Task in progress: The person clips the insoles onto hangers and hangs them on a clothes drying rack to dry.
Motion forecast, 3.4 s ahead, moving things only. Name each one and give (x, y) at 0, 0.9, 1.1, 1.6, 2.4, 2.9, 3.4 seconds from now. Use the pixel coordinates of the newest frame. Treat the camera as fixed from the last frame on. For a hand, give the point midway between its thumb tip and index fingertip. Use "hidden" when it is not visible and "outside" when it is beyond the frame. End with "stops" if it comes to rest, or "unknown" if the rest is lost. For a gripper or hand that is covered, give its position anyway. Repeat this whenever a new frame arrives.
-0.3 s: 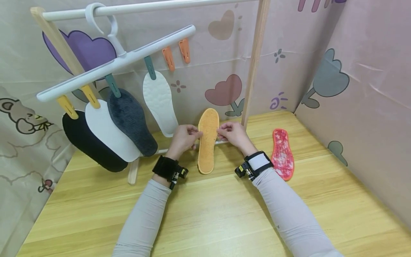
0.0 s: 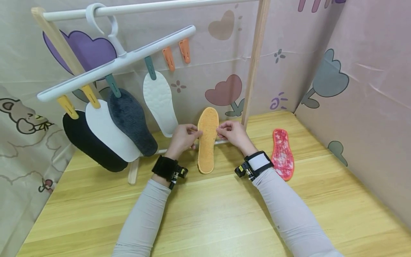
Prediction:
orange insole: (207, 140) (207, 138) (206, 136) (202, 131) (190, 123) (185, 119) (183, 116)
left hand: (204, 132) (203, 131) (202, 130) (198, 128) (186, 121) (180, 117) (177, 115)
right hand: (220, 130) (219, 127) (219, 126) (215, 121) (196, 93) (181, 75) (170, 55)

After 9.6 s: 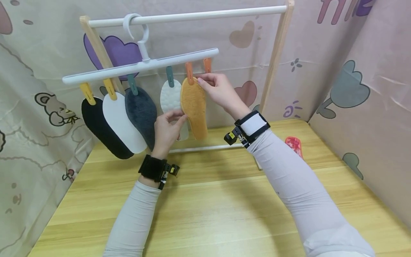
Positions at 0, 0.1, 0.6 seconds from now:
right hand: (198, 76) (201, 78) (209, 86)

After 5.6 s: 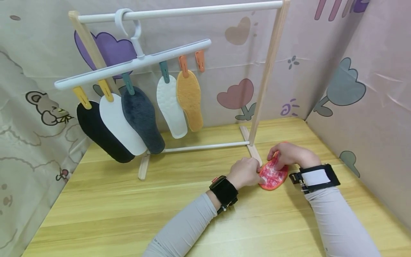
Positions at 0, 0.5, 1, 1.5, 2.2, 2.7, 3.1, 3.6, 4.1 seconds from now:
red patterned insole: (275, 173) (275, 176) (274, 177) (273, 178) (269, 176) (264, 168) (260, 165) (258, 162) (255, 159)
left hand: (265, 182) (262, 181) (257, 180) (253, 179) (243, 165) (242, 156) (241, 153) (241, 150) (241, 150)
right hand: (278, 167) (278, 170) (275, 171) (270, 173) (266, 167) (262, 157) (261, 153) (260, 151) (258, 148)

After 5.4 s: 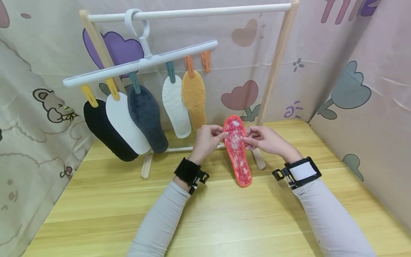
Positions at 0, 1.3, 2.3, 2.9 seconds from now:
red patterned insole: (238, 150) (220, 132) (216, 126) (214, 124)
left hand: (231, 134) (214, 114) (209, 108) (207, 105)
right hand: (248, 141) (231, 87) (217, 69) (210, 62)

